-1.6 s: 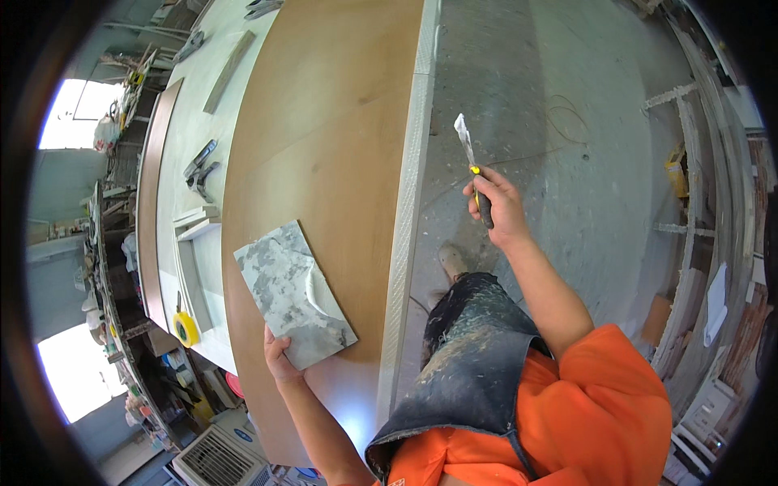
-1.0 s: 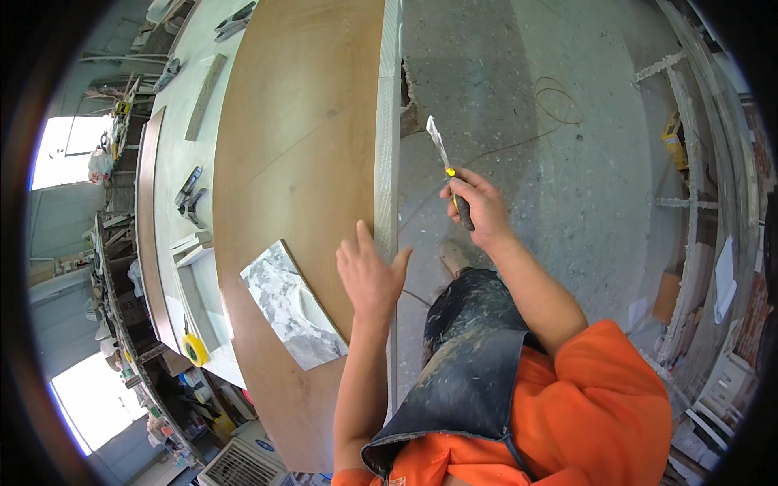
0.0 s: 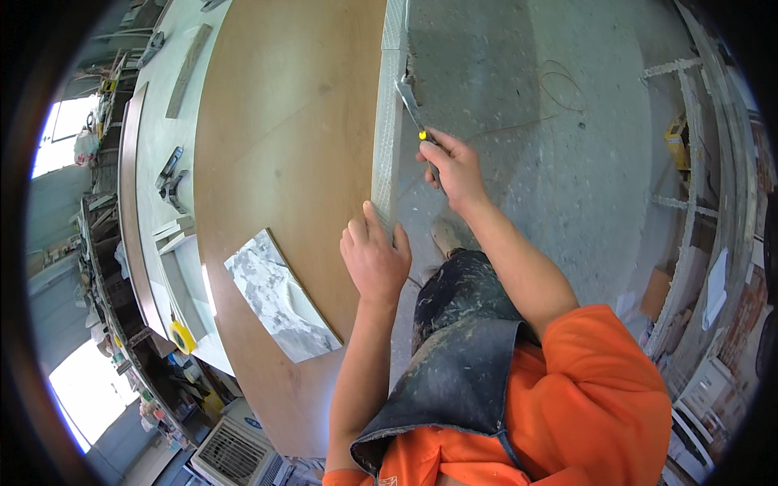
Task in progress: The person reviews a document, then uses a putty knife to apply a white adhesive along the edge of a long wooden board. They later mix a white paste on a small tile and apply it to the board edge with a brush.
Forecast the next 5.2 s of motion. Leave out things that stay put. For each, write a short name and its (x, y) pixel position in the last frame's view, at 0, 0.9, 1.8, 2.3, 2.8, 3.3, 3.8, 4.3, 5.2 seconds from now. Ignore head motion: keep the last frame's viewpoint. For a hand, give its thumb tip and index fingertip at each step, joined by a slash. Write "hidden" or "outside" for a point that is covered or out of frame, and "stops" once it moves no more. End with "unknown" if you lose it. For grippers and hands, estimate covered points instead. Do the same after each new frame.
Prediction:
putty knife with black and yellow handle: (422, 135) (428, 220) (437, 266) (396, 293) (446, 306) (349, 280) (372, 296) (426, 354) (422, 353)
left hand: (395, 229)/(366, 205) (393, 292)/(363, 270) (394, 348)/(364, 332) (387, 373)/(365, 361) (378, 374)/(347, 360) (336, 336)/(300, 332) (336, 344)/(300, 338) (391, 404)/(368, 395) (388, 407)/(368, 397)
right hand: (424, 147)/(420, 133) (434, 232)/(423, 214) (432, 298)/(431, 274) (395, 323)/(396, 298) (442, 337)/(439, 314) (355, 308)/(342, 294) (386, 350)/(371, 327) (427, 389)/(419, 376) (420, 385)/(424, 367)

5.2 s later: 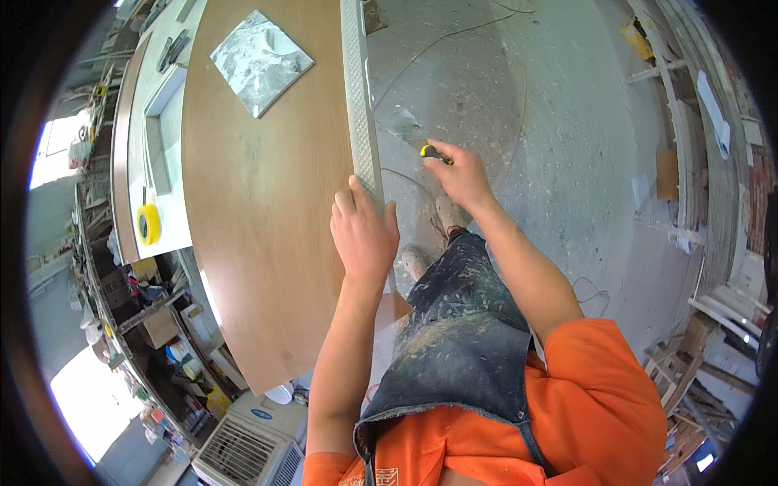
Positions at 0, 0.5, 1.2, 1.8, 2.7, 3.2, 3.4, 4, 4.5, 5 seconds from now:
putty knife with black and yellow handle: (424, 148) (418, 220) (418, 209) (406, 258) (454, 189) (254, 134) stops
left hand: (389, 211)/(354, 180) (389, 292)/(370, 254) (383, 290)/(373, 255) (379, 286)/(372, 251) (391, 292)/(377, 255) (343, 342)/(318, 329) (333, 356)/(313, 342) (278, 429)/(266, 424) outside (132, 450)/(125, 451)
right hand: (427, 163)/(428, 146) (424, 226)/(411, 208) (420, 218)/(418, 197) (408, 268)/(404, 242) (451, 202)/(449, 189) (283, 170)/(284, 175) (312, 264)/(308, 262) (275, 389)/(274, 383) (252, 389)/(253, 386) (198, 352)/(199, 349)

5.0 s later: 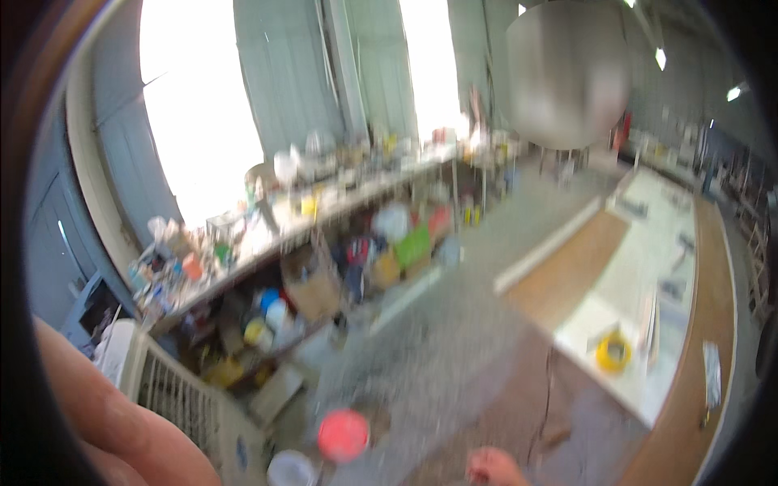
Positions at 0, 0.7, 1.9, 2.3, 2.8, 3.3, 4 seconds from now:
left hand: (336, 426)/(283, 363) (373, 154)/(361, 142) (469, 119)/(472, 122) (504, 123)/(503, 123) (502, 122)/(499, 123) (479, 154)/(478, 158) (487, 170)/(485, 172)
right hand: (474, 461)/(469, 458) (434, 328)/(432, 329) (490, 195)/(491, 198) (512, 185)/(512, 187) (507, 160)/(506, 161) (485, 156)/(485, 156) (498, 151)/(495, 152)

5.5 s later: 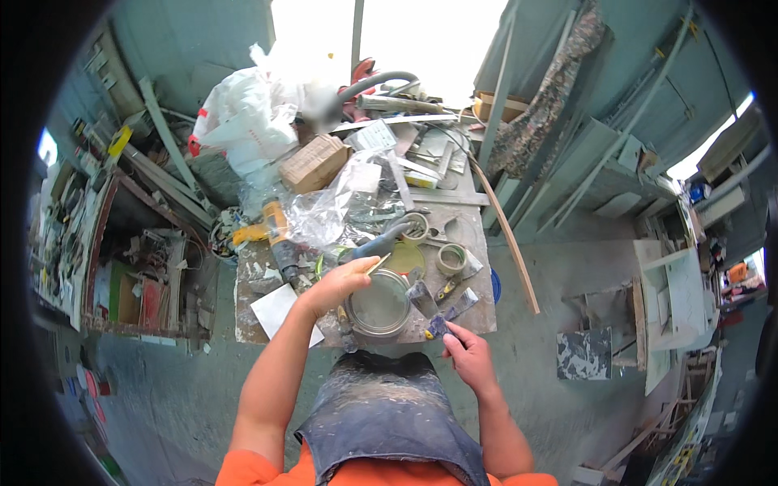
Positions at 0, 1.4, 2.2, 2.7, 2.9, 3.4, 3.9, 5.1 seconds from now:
white rectangular tile: (284, 316) (284, 316) (284, 316) (284, 316) (284, 316) (284, 316) (287, 319) (170, 413)
putty knife with blue handle: (435, 320) hidden (421, 297) (442, 302) (451, 304) (472, 308) (439, 328) (219, 416)
round gold can lid: (378, 264) (380, 272) (379, 263) (380, 267) (381, 266) (379, 278) (375, 301) (375, 301)
left hand: (376, 289)/(382, 262) (382, 287)/(386, 263) (374, 277)/(383, 260) (382, 280)/(389, 260) (383, 281)/(390, 261) (387, 301)/(385, 268) (305, 345)/(299, 348) (174, 444)/(179, 424)
right hand: (446, 338)/(442, 325) (388, 297)/(389, 296) (439, 301)/(431, 291) (386, 293)/(388, 287) (393, 294)/(394, 288) (490, 314)/(478, 306) (463, 338)/(449, 328) (254, 426)/(228, 414)

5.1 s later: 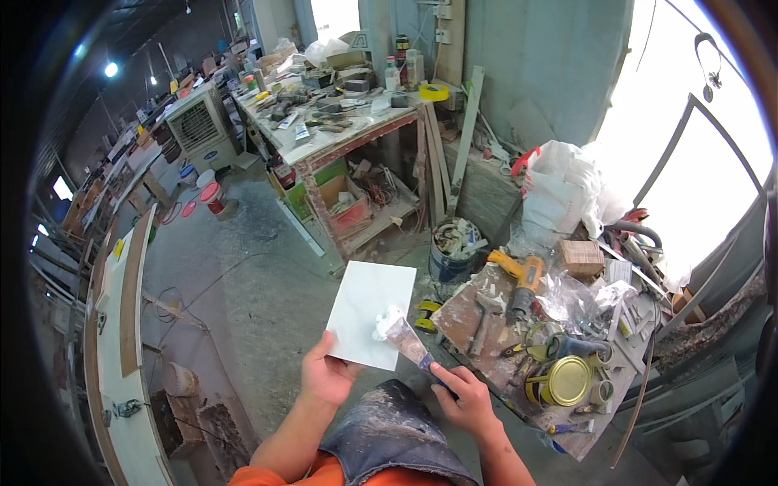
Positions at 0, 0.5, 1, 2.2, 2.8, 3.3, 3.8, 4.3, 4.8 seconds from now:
white rectangular tile: (370, 315) (278, 236) (300, 164) (299, 155) stops
putty knife with blue handle: (422, 358) (387, 303) (366, 245) (358, 183) (335, 163) (309, 164) (311, 167) (308, 164) (301, 159)
white and blue squeeze tube: (301, 129) (301, 129) (301, 129) (307, 130) (278, 145) (282, 153) (279, 144) stops
left hand: (327, 331)/(347, 323) (250, 259)/(267, 252) (279, 172)/(288, 174) (312, 138)/(305, 132) (277, 156)/(279, 157) (281, 163)/(281, 164) (279, 153)/(286, 152) stops
right hand: (436, 388)/(434, 364) (388, 326)/(389, 308) (363, 259)/(371, 252) (348, 193)/(360, 189) (328, 172)/(336, 166) (304, 176)/(312, 166) (305, 179)/(313, 169) (303, 177)/(310, 165) (296, 173)/(303, 161)

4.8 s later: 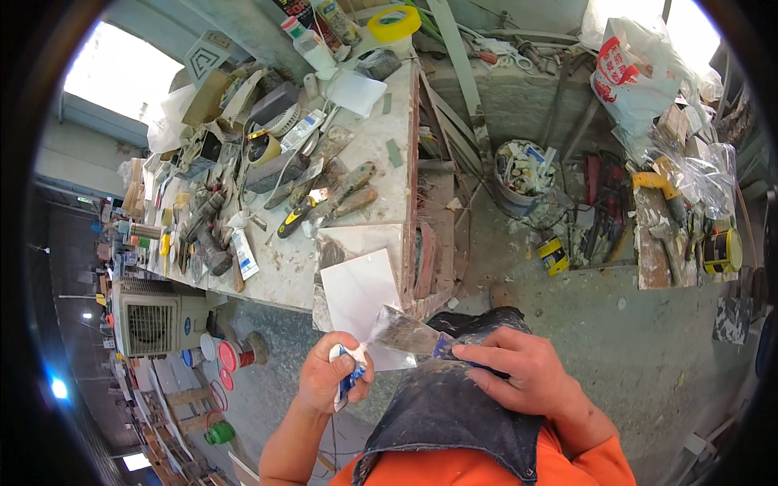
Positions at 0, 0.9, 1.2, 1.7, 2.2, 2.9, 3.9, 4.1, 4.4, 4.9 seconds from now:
white rectangular tile: (367, 307) (367, 307) (367, 307) (371, 317) (303, 460) outside outside outside outside outside
putty knife with blue handle: (439, 346) (454, 331) (491, 285) (486, 263) (411, 414) outside outside outside outside outside
white and blue squeeze tube: (348, 371) (290, 271) stops
left hand: (344, 358)/(351, 344) (300, 284)/(276, 254) (330, 364)/(313, 352) (344, 339)/(364, 321) (332, 482)/(325, 456) outside outside outside outside outside
right hand: (475, 375)/(460, 350) (485, 358)/(471, 334) (510, 319)/(504, 296) (503, 273)/(486, 272) (432, 416)/(416, 408) outside outside outside outside outside

